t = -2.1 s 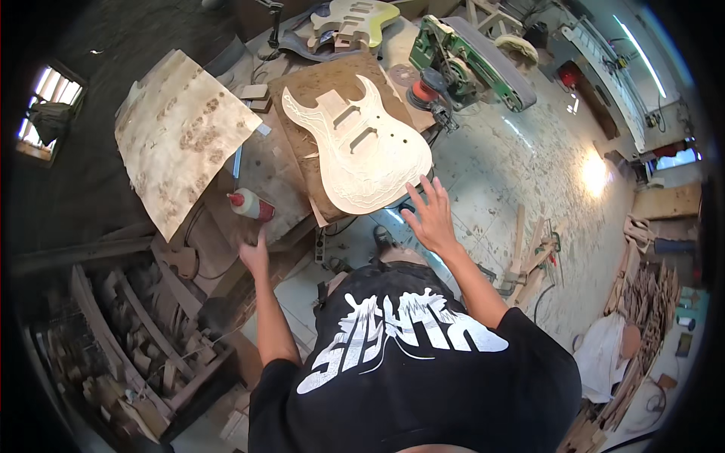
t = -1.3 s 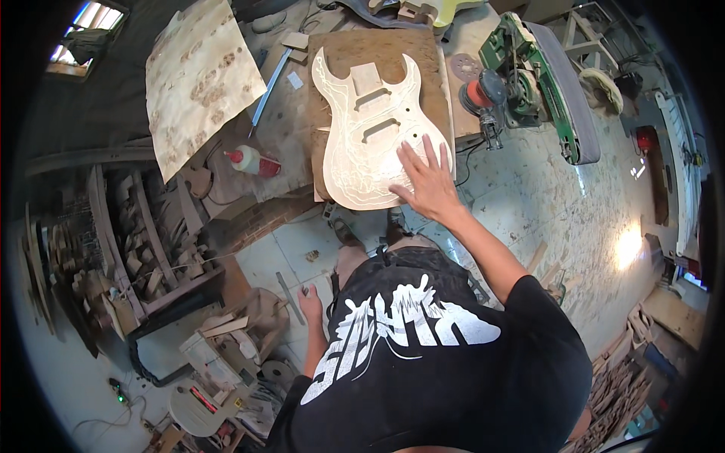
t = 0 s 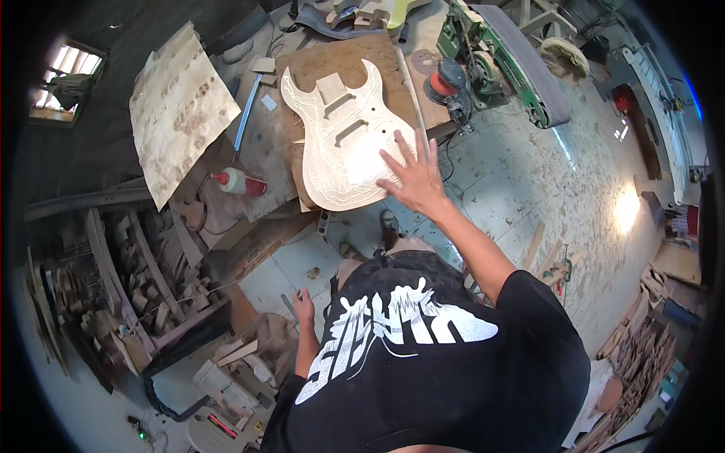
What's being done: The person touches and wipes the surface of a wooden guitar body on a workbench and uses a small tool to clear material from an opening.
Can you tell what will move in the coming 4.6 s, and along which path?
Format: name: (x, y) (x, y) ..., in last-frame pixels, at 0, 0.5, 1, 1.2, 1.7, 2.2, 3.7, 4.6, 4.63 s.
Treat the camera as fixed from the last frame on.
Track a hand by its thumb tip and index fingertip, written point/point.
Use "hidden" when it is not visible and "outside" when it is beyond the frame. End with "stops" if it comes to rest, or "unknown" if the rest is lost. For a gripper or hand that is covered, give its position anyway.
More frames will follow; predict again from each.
left hand: (304, 287)/(298, 289) (296, 279)/(292, 280) (358, 149)/(359, 136) (381, 127)/(385, 117) (382, 131)/(384, 127) (394, 97)/(395, 90) (291, 280)/(293, 282) (295, 276)/(300, 280) (296, 276)/(301, 281)
right hand: (379, 183)/(384, 151) (374, 184)/(384, 152) (373, 199)/(380, 166) (376, 199)/(382, 168) (382, 197)/(386, 169) (388, 195)/(392, 168) (390, 154)/(390, 124) (402, 138)/(412, 109) (399, 142)/(407, 112)

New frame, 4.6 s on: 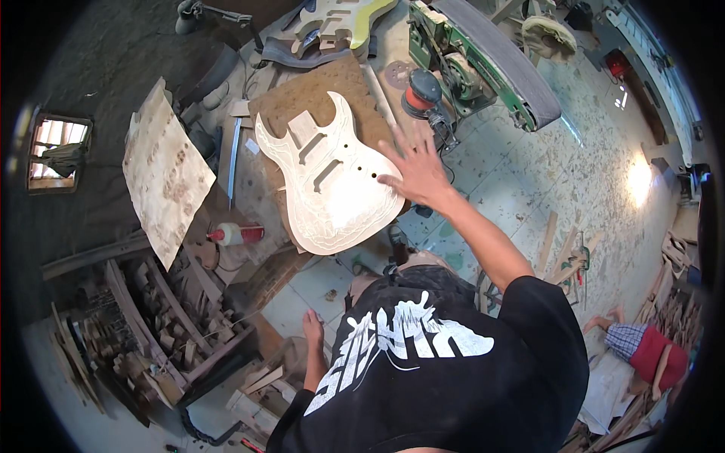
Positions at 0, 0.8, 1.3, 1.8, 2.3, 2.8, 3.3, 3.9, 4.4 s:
right hand: (378, 176)/(384, 140) (383, 219)/(382, 179) (381, 211)/(378, 174) (379, 204)/(373, 169) (389, 207)/(380, 169) (403, 211)/(391, 176) (389, 244)/(376, 211) (387, 234)/(385, 198) (392, 234)/(383, 196)

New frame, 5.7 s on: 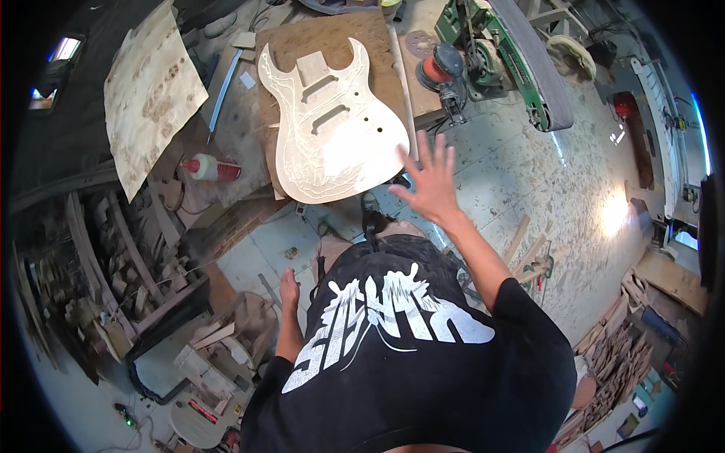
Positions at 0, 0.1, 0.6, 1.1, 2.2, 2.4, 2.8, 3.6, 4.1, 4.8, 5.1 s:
left hand: (286, 266)/(292, 268) (286, 265)/(292, 267) (286, 267)/(292, 269) (289, 279)/(295, 280) (291, 297)/(296, 298) (286, 292)/(293, 293) (286, 293)/(294, 292) (277, 285)/(287, 284) (284, 291)/(293, 292) (280, 288)/(289, 288) (279, 294)/(288, 293)
right hand: (391, 188)/(398, 148) (380, 200)/(385, 157) (379, 185)/(387, 140) (369, 187)/(372, 144) (306, 216)/(301, 176) (308, 201)/(308, 160) (290, 216)/(283, 178) (379, 177)/(409, 144) (311, 227)/(308, 192) (311, 218)/(312, 182) (319, 195)/(318, 161)

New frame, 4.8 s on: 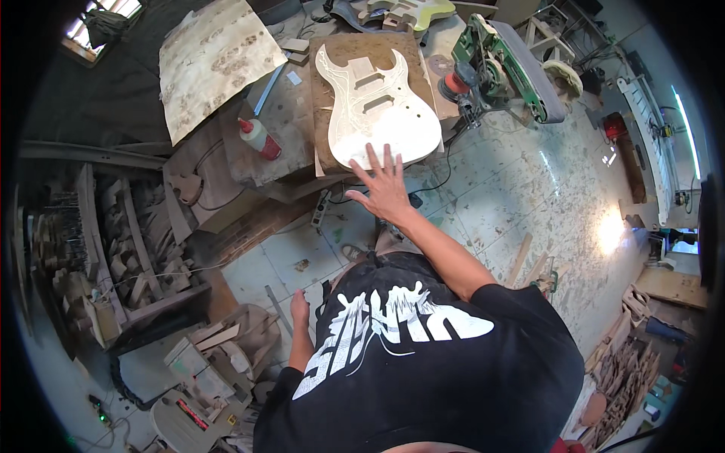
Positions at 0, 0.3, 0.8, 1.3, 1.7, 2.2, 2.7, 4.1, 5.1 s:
pale wooden guitar body: (379, 109) (379, 109) (379, 109) (379, 109) (379, 109) (379, 109) (379, 109) (349, 122) (348, 122)
left hand: (296, 288)/(303, 291) (294, 295)/(302, 297) (301, 292)/(310, 295) (300, 298)/(309, 301) (309, 302)/(319, 305) (313, 286)/(322, 291) (310, 279)/(320, 283) (292, 185)/(304, 182) (309, 263)/(323, 270)
right hand: (349, 193)/(354, 159) (360, 171)/(361, 142) (353, 156)/(366, 125) (346, 152)/(340, 126) (346, 120)/(342, 98) (362, 126)/(359, 104) unknown

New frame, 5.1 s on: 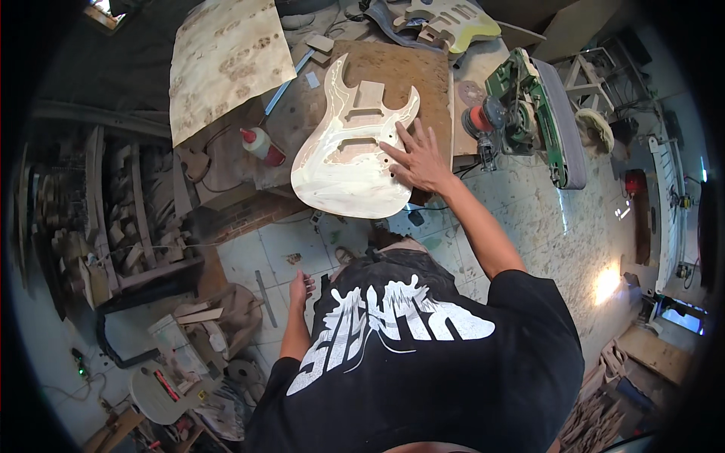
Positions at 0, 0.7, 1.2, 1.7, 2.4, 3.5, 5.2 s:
left hand: (298, 266)/(310, 274) (301, 270)/(313, 277) (298, 272)/(310, 279) (294, 281)/(306, 288) (294, 295)/(308, 301) (296, 287)/(311, 292) (302, 295)/(318, 299)
right hand: (390, 167)/(383, 144) (388, 185)/(383, 157) (376, 209)/(373, 179) (333, 188)/(344, 155) (332, 184)/(354, 147) (328, 187)/(326, 157) (291, 201)/(297, 162)

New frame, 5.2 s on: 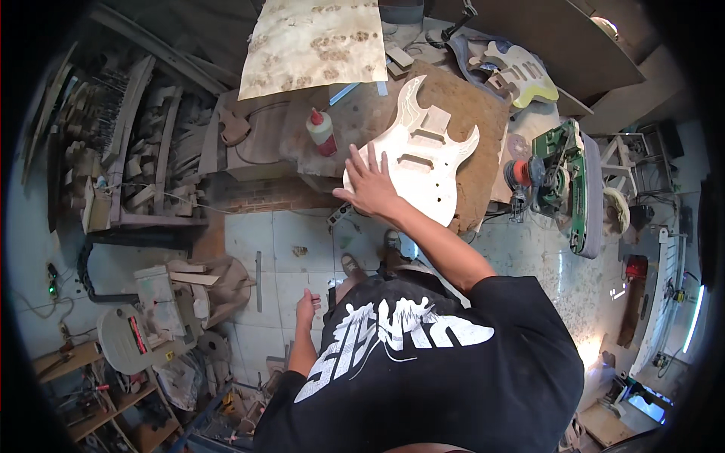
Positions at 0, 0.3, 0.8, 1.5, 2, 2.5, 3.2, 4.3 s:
left hand: (305, 286)/(318, 295) (307, 295)/(320, 305) (302, 291)/(316, 299) (302, 291)/(315, 299) (296, 293)/(308, 301) (291, 286)/(303, 296) stops
right hand: (336, 193)/(351, 158) (347, 188)/(364, 153) (343, 182)/(359, 149) (358, 194)/(368, 161) (360, 219)/(361, 187) (370, 226)/(372, 192) (372, 243)/(370, 209) (397, 255)/(402, 218)

